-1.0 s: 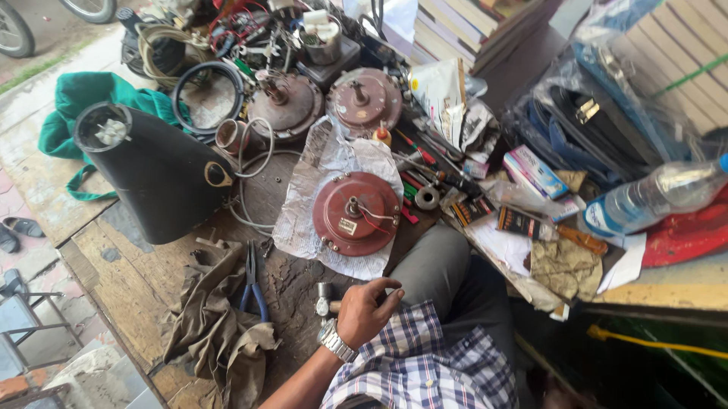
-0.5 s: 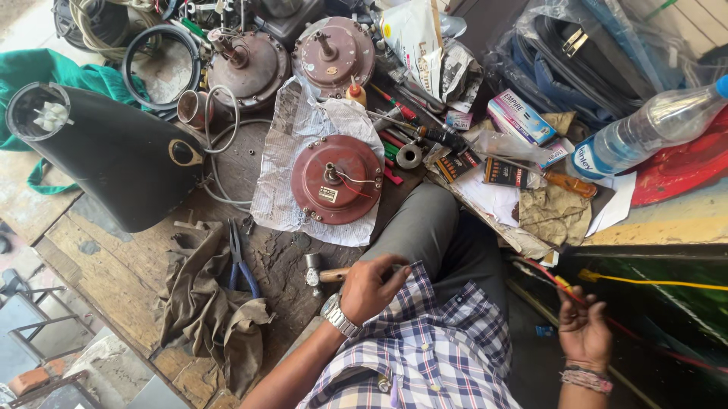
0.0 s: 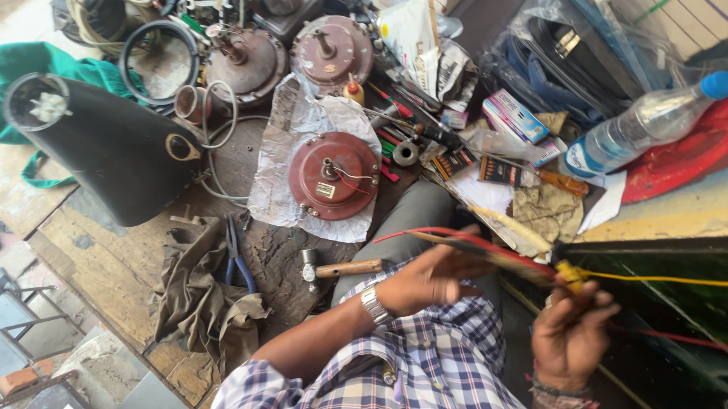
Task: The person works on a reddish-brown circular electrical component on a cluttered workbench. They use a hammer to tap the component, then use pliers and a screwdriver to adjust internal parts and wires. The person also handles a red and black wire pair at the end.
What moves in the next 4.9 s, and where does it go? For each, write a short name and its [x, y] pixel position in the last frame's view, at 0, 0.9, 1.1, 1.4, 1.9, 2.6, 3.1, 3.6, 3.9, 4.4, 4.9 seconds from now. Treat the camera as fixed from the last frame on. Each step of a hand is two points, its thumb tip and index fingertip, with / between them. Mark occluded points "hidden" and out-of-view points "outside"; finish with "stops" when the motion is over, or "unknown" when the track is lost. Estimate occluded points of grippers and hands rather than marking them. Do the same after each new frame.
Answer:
taped test probes with red and black wires: [512, 257] [502, 258] [485, 275] [472, 265] [453, 235] [624, 284] [468, 259] [404, 219] [378, 209] [332, 199] [374, 208]
left hand: [451, 285]/[476, 234] [449, 241]/[457, 271] [451, 253]/[452, 282] [443, 245]/[454, 236] [445, 234]/[460, 217] [496, 273]/[504, 305] [470, 266]/[494, 258] [403, 221]/[421, 217] [356, 190]/[375, 186] [307, 182]/[324, 177] [364, 198]/[377, 191]
right hand: [611, 311]/[604, 303] [599, 349]/[597, 347] [587, 370]/[591, 368] [565, 351]/[568, 357] [490, 346]/[482, 327] [599, 306]/[588, 293] [471, 292]/[474, 276] [476, 304]/[470, 280] [554, 282]/[558, 274] [675, 337]/[678, 330] [654, 348]/[665, 334]

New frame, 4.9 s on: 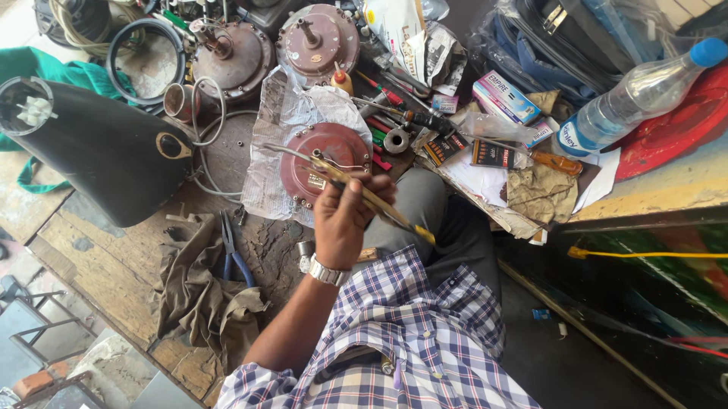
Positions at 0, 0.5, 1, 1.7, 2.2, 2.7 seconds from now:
taped test probes with red and black wires: [364, 195] [403, 219] [399, 224] [386, 212] [423, 258] [364, 231]
left hand: [353, 185]/[367, 178] [407, 225]/[423, 217] [380, 205]/[395, 200] [383, 215]/[393, 192] [360, 223]/[362, 197] [339, 192]/[340, 173]
right hand: [654, 323]/[665, 309] [439, 276]/[442, 254] [464, 291]/[467, 268] [427, 260]/[422, 252] [670, 311]/[708, 299] outside

